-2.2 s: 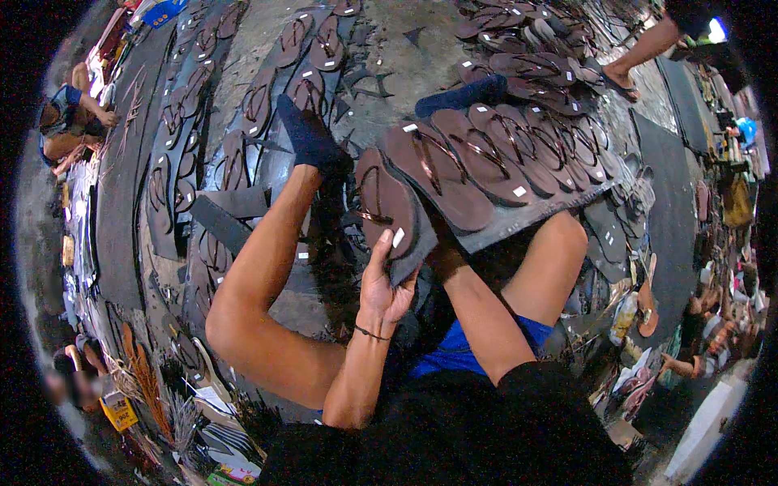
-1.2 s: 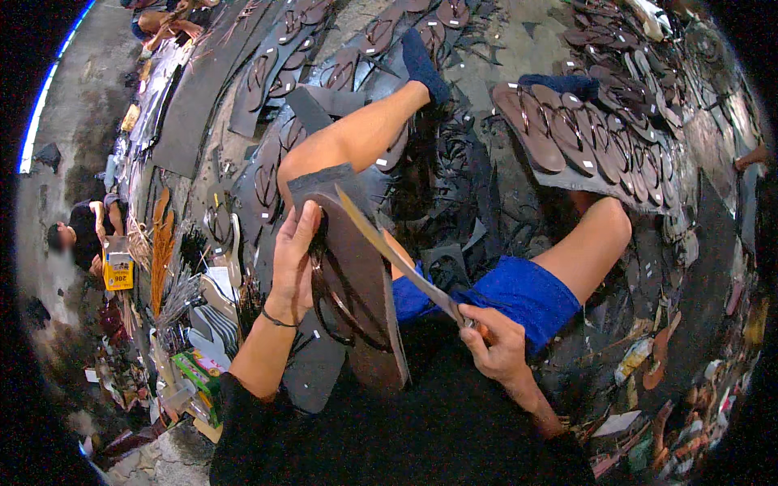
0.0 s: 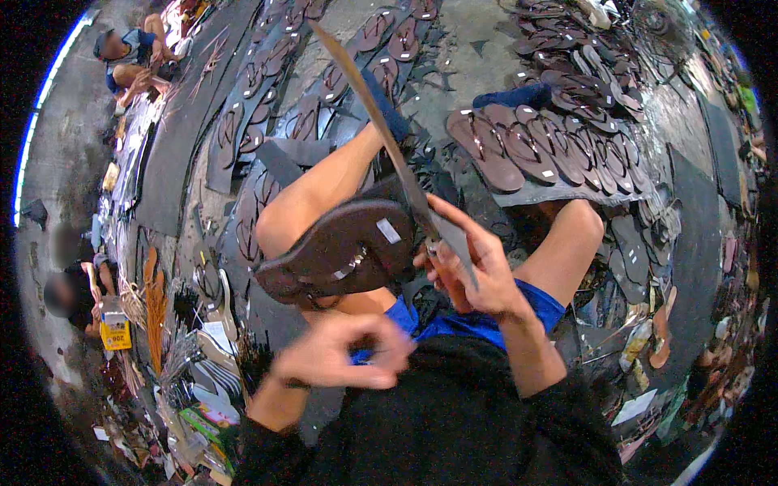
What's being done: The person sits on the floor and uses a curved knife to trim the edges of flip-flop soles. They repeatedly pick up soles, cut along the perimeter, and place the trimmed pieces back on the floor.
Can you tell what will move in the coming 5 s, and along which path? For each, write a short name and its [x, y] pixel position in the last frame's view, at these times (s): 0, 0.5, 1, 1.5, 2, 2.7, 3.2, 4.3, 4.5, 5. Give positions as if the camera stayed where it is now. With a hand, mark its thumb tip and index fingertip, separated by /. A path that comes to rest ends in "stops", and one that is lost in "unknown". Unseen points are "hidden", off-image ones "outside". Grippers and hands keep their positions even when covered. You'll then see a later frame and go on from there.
curved knife with orange handle: [399, 164] [427, 245] [402, 286] [378, 302] [306, 207] [389, 170] [401, 305] [377, 220] [376, 169] [438, 296]
brown flip-flop: [340, 253] [360, 214] [362, 274] [335, 285] [332, 287] [336, 306] [344, 330] [350, 289] [333, 270] [359, 241]
left hand: [394, 353]/[398, 313] [364, 225]/[373, 210] [372, 305]/[372, 292] [337, 310]/[356, 297] [319, 313]/[343, 303] [305, 247]/[317, 237] [302, 261]/[325, 257] [379, 298]/[374, 271] [374, 339]/[379, 292] [362, 236]/[393, 230]
right hand: [440, 248]/[432, 199] [465, 309]/[478, 283] [447, 328]/[449, 309] [427, 334]/[425, 315] [345, 240]/[346, 217] [436, 273]/[436, 243] [459, 345]/[462, 326] [415, 252]/[389, 217] [441, 268]/[427, 228] [480, 347]/[488, 328]

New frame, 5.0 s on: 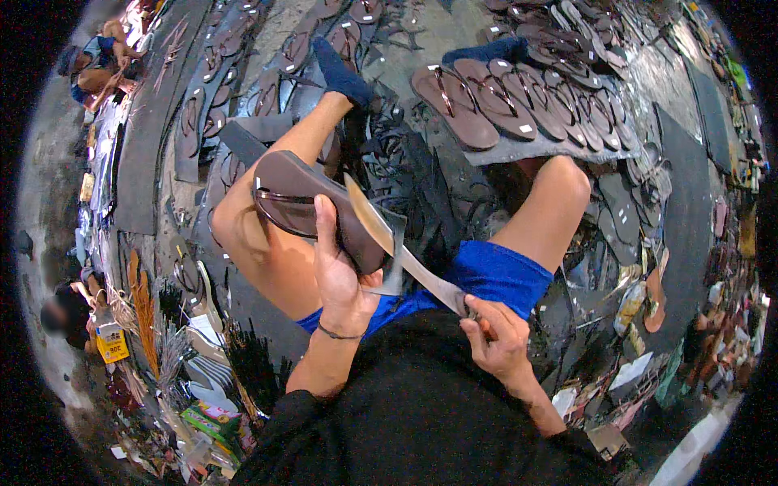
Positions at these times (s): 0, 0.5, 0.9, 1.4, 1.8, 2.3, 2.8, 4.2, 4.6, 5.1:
curved knife with orange handle: [413, 266] [385, 288] [333, 195] [575, 122] [481, 189] [458, 146] [456, 153] [306, 211] [350, 120] [351, 244]
brown flip-flop: [319, 213] [316, 241] [328, 257] [559, 20] hidden hidden hidden hidden hidden hidden
brown flip-flop: [455, 107] [455, 107] [455, 107] [455, 107] [423, 86] [428, 106] [431, 116] [298, 237] [320, 258] [292, 282]
brown flip-flop: [497, 100] [497, 100] [497, 100] [497, 100] [475, 85] [478, 99] stops
brown flip-flop: [532, 101] [532, 101] [532, 101] [532, 101] [514, 91] [515, 100] stops
left hand: [322, 206]/[354, 197] [319, 257]/[346, 251] [337, 275]/[352, 269] [433, 120]/[442, 124] [429, 90]/[440, 102] [429, 114]/[442, 124] [433, 125]/[447, 129] [299, 259]/[333, 269] [348, 296]/[348, 282] [235, 214]/[242, 196]
right hand: [463, 320]/[470, 298] [443, 334]/[445, 315] [373, 236]/[376, 219] [553, 150]/[539, 132] [477, 251]/[487, 234] [458, 192]/[468, 193] [446, 158]/[454, 145] [368, 249]/[365, 220] [350, 145]/[353, 150] [413, 290]/[411, 263]

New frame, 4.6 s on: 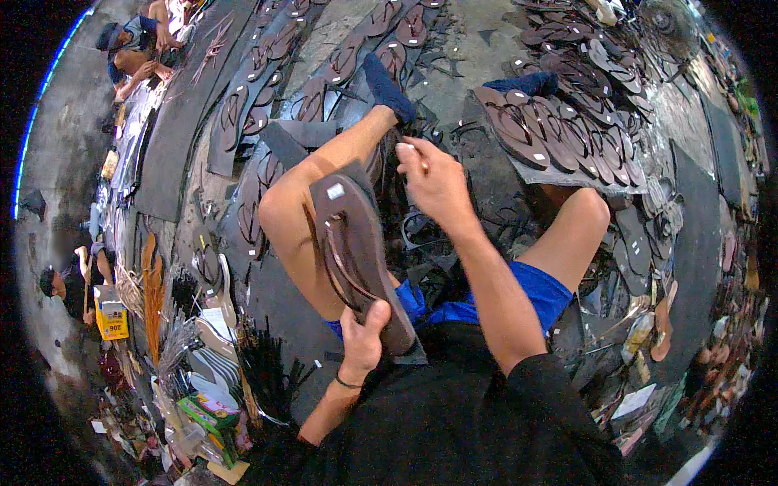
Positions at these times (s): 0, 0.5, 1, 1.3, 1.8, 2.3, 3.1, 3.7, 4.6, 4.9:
curved knife with orange handle: [399, 136] [391, 250] [367, 237] [353, 207] [428, 159] [466, 266] [413, 185] [398, 299] [339, 169] [392, 159]
brown flip-flop: [359, 261] [335, 278] [358, 296] [373, 294] [361, 228] [386, 200] [396, 306] [354, 315] [362, 223] [350, 237]
left hand: [383, 299]/[382, 287] [287, 207]/[293, 192] [336, 241]/[329, 217] [371, 243]/[367, 215] [382, 248]/[399, 233] [387, 210]/[401, 199] [391, 347]/[395, 313] [318, 245]/[338, 238] [387, 224]/[368, 197] [362, 267]/[384, 239]
right hand: [398, 159]/[398, 165] [446, 297]/[446, 271] [436, 282]/[440, 256] [428, 227]/[414, 207] [470, 238]/[455, 201] [495, 320]/[505, 302] [414, 251]/[415, 253] [455, 334]/[458, 313] [435, 227]/[416, 182] [444, 250]/[447, 200]

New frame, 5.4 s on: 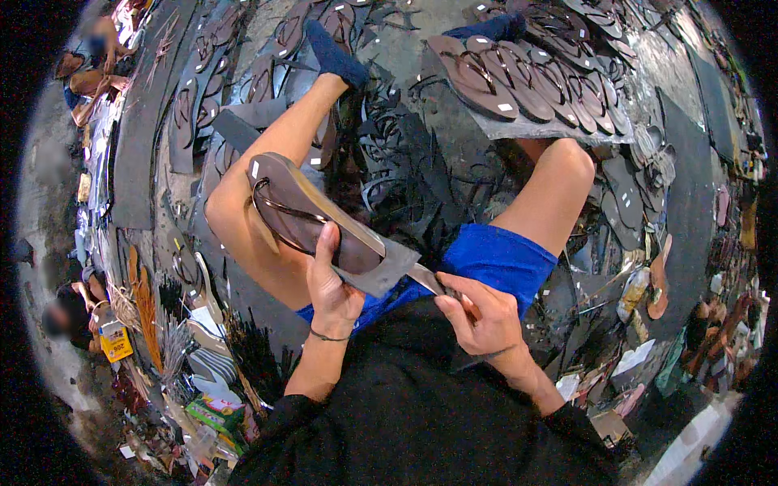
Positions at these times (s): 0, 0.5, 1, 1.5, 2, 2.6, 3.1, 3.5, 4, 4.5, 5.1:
curved knife with orange handle: [377, 247] [455, 102] [534, 161] [465, 126] [462, 133] [458, 131] [452, 129] [460, 193] [369, 285] [323, 221] [320, 78]
brown flip-flop: [316, 216] [372, 121] hidden hidden hidden hidden hidden hidden hidden hidden hidden
brown flip-flop: [474, 78] [474, 78] [453, 60] [414, 76] [423, 92] [380, 96] [304, 284] [355, 247] [308, 302] [328, 291] [294, 189]
brown flip-flop: [512, 79] [512, 79] [502, 64] [474, 68] stops
left hand: [319, 227]/[339, 215] [360, 165]/[378, 154] [452, 78]/[462, 87] [409, 95]/[420, 102] [414, 116]/[425, 116] [395, 186]/[376, 144] [242, 268]/[195, 196] [301, 209]/[301, 187] [245, 228]/[258, 217] [315, 240]/[304, 200] [307, 295]/[288, 251]
right hand: [441, 299]/[447, 275] [437, 165]/[431, 176] [507, 213]/[514, 197] [467, 180]/[480, 180] [456, 167]/[468, 170] [399, 90]/[404, 99] [453, 156]/[450, 153] [460, 207]/[463, 183] [434, 326]/[432, 304] [419, 265]/[420, 234] [410, 191]/[395, 112]

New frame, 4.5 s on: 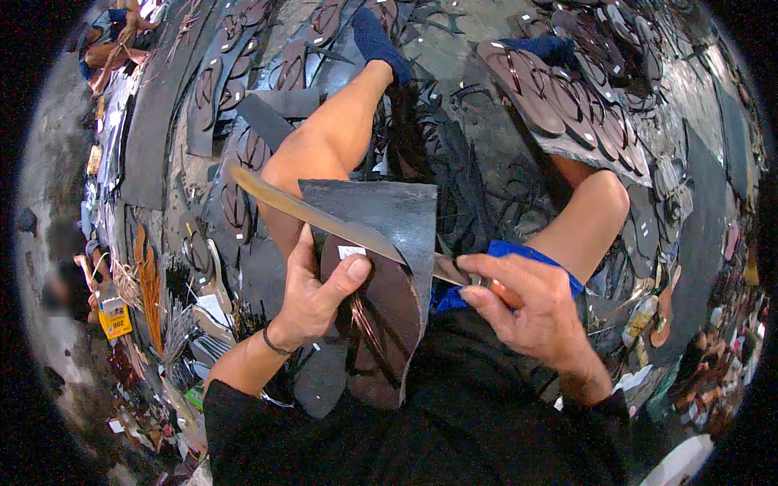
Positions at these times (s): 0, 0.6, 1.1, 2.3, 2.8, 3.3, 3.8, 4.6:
curved knife with orange handle: [371, 241] [388, 86] [453, 229] [334, 226] [397, 131] [445, 128] [401, 286] [358, 259]
brown flip-flop: [374, 316] [363, 228] [376, 213] [343, 280] [385, 292] [385, 295] [320, 340] [329, 315]
left hand: [361, 260]/[347, 213] [368, 331]/[350, 286] [350, 191]/[379, 171] [335, 291]/[353, 271] [394, 326]/[390, 292] [358, 223]/[360, 207] [294, 248]/[316, 240] [367, 282]/[371, 253]
right hand: [467, 294]/[472, 263] [474, 223]/[465, 136] [496, 310]/[509, 283] [391, 261]/[387, 235] [402, 196]/[430, 200] [449, 215]/[456, 194] [466, 321]/[469, 297] [445, 284]/[442, 256]

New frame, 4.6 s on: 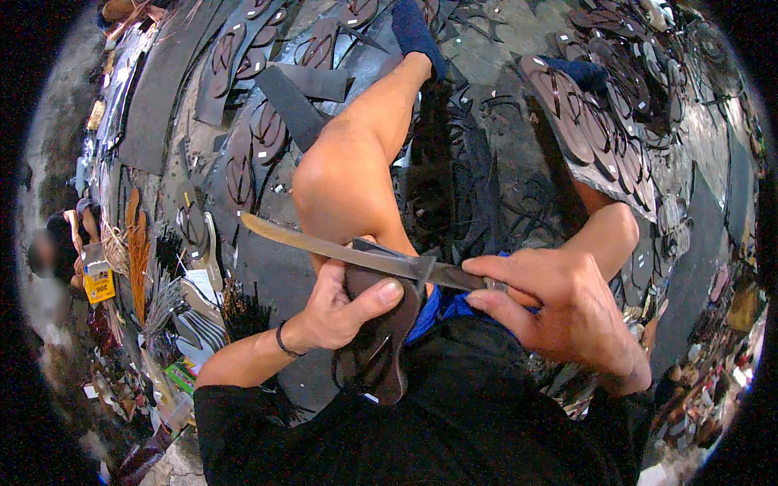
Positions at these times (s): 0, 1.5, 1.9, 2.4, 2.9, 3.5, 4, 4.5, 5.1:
curved knife with orange handle: [395, 265] [439, 291] [413, 268] [641, 208] [550, 202] [532, 147] [516, 157] [493, 80] [514, 136]
brown flip-flop: [377, 330] [375, 236] [369, 234] [636, 112] hidden hidden hidden hidden hidden
brown flip-flop: [557, 109] [557, 109] [557, 109] [557, 109] [537, 82] [535, 107] [542, 116] [476, 136] [402, 167]
left hand: [397, 288]/[401, 257] [378, 255]/[400, 232] [388, 258]/[406, 247] [493, 142]/[504, 143] [530, 86]/[537, 102] [522, 119]/[526, 129] [529, 126]/[536, 136] [467, 177]/[470, 166] [401, 193]/[415, 195]
right hand: [483, 302]/[481, 273] [482, 348]/[499, 324] [462, 325]/[476, 299] [612, 224]/[597, 202] [528, 269]/[537, 251] [522, 200]/[525, 202] [496, 161]/[507, 141] [487, 78]/[482, 90] [522, 217]/[496, 193]

